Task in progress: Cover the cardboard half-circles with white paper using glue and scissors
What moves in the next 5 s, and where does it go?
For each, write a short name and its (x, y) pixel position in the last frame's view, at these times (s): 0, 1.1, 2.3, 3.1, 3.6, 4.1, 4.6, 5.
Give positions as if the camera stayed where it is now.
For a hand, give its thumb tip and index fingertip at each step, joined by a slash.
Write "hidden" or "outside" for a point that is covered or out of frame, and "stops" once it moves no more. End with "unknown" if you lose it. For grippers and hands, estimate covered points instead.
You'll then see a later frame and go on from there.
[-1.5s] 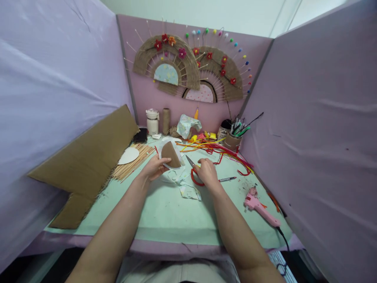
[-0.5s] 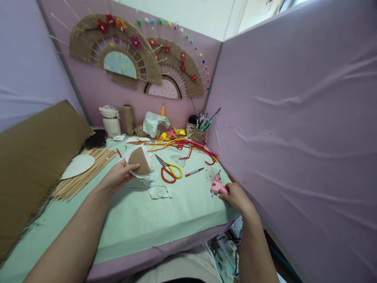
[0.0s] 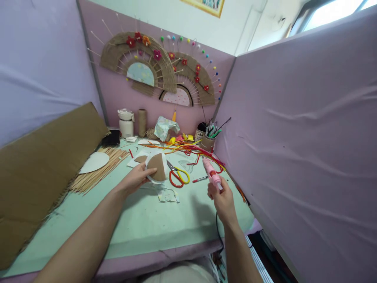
cardboard half-circle with white paper: (157, 167) (167, 176) (164, 174) (160, 169) (157, 166) (156, 165) (148, 158) (158, 167)
pink hot glue gun: (213, 175) (188, 181) (185, 183) (181, 185) (179, 187) (179, 188) (211, 188) (208, 192)
left hand: (159, 168)/(159, 163) (167, 175)/(168, 174) (164, 172)/(167, 169) (160, 167)/(162, 163) (157, 164)/(158, 159) (155, 163)/(156, 159) (145, 158)/(146, 155) (153, 166)/(158, 163)
right hand: (210, 182)/(209, 179) (190, 191)/(181, 194) (188, 192)/(181, 198) (186, 194)/(181, 202) (184, 194)/(180, 204) (186, 193)/(184, 202) (214, 192)/(219, 189) (183, 167)/(179, 167)

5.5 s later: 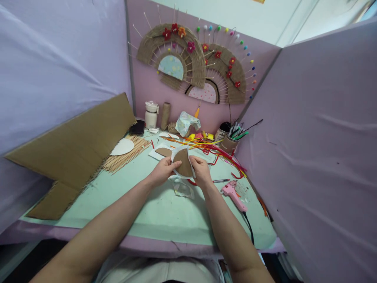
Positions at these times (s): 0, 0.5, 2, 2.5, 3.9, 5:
cardboard half-circle with white paper: (183, 163) (181, 160) (174, 156) (178, 159) (185, 169) (183, 167)
left hand: (183, 162)/(185, 160) (182, 159)/(183, 157) (175, 154)/(174, 152) (180, 159)/(179, 156) (187, 169)/(186, 169) (185, 165)/(184, 164)
right hand: (190, 156)/(186, 160) (193, 155)/(186, 159) (185, 160)/(184, 168) (185, 160)/(186, 167) stops

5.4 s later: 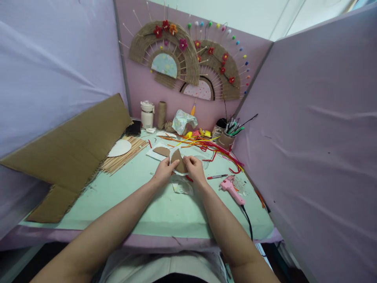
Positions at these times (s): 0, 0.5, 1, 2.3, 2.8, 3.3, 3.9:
cardboard half-circle with white paper: (178, 162) (175, 159) (173, 157) (174, 161) (172, 162) (169, 161) (173, 157)
left hand: (180, 161)/(179, 159) (178, 157)/(177, 155) (175, 155)/(175, 153) (179, 156)/(175, 151) (173, 151)/(171, 151) (165, 148)/(168, 150) (174, 153)/(174, 151)
right hand: (185, 155)/(185, 164) (186, 156)/(183, 164) (184, 156)/(185, 167) (180, 159)/(180, 165) (178, 161)/(177, 167) (177, 162)/(176, 169) (183, 158)/(181, 164)

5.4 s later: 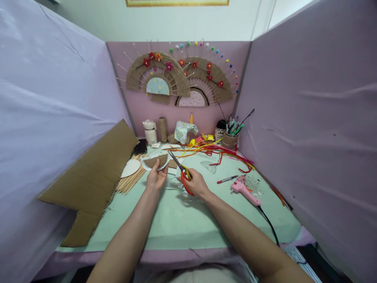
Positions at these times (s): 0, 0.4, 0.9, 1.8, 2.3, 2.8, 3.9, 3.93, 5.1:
cardboard half-circle with white paper: (156, 162) (156, 162) (162, 163) (163, 163) (165, 163) (166, 164) (160, 161) stops
red and yellow scissors: (183, 172) (182, 174) (184, 172) (186, 172) (187, 172) (187, 172) (187, 170) (187, 170) (191, 167)
left hand: (159, 160)/(158, 157) (158, 160)/(158, 156) (165, 161)/(164, 158) (167, 162)/(166, 157) (170, 162)/(168, 157) (170, 163)/(168, 158) (166, 160)/(162, 153) stops
right hand: (179, 177)/(185, 178) (178, 178)/(185, 180) (179, 176)/(186, 178) (181, 174)/(188, 181) (180, 176)/(185, 177) (181, 175)/(187, 180) (181, 176)/(189, 176) (180, 176)/(188, 176) (185, 171)/(191, 174)

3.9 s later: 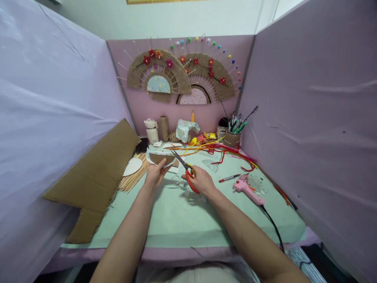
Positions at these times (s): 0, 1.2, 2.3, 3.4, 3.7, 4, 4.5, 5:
cardboard half-circle with white paper: (161, 160) (163, 160) (162, 162) (163, 162) (164, 162) (164, 161) (166, 161) (180, 170)
red and yellow scissors: (188, 169) (193, 165) (188, 167) (188, 168) (192, 167) (194, 168) (196, 173) (200, 178)
left hand: (167, 159)/(163, 151) (168, 160)/(164, 153) (163, 161)/(163, 159) (164, 162)/(164, 159) (164, 162)/(164, 160) (163, 162)/(165, 158) (166, 162)/(167, 158) (180, 175)/(181, 169)
right hand: (182, 175)/(190, 175) (187, 169)/(193, 173) (185, 174)/(191, 168) (185, 174)/(191, 174) (187, 170)/(194, 174) (191, 170)/(198, 174) (199, 176)/(201, 175) (187, 170)/(187, 171)

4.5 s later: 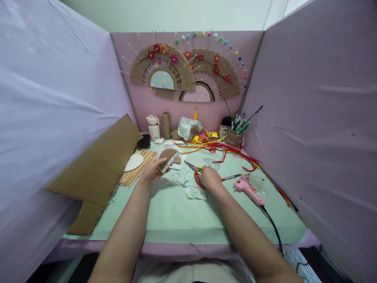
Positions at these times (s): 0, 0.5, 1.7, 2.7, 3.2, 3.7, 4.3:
cardboard half-circle with white paper: (168, 158) (181, 167) (175, 159) (177, 159) (179, 162) stops
pink hot glue gun: (248, 190) (248, 190) (246, 187) (222, 179) (206, 184) stops
left hand: (168, 159)/(168, 155) (181, 172)/(182, 166) (174, 158)/(176, 157) (181, 162)/(178, 157) (185, 164)/(181, 158) stops
right hand: (200, 174)/(202, 173) (188, 168)/(189, 168) (245, 194)/(253, 189) (218, 188)/(212, 189) (205, 190)/(203, 200) (205, 190)/(202, 196) (206, 189)/(205, 200)

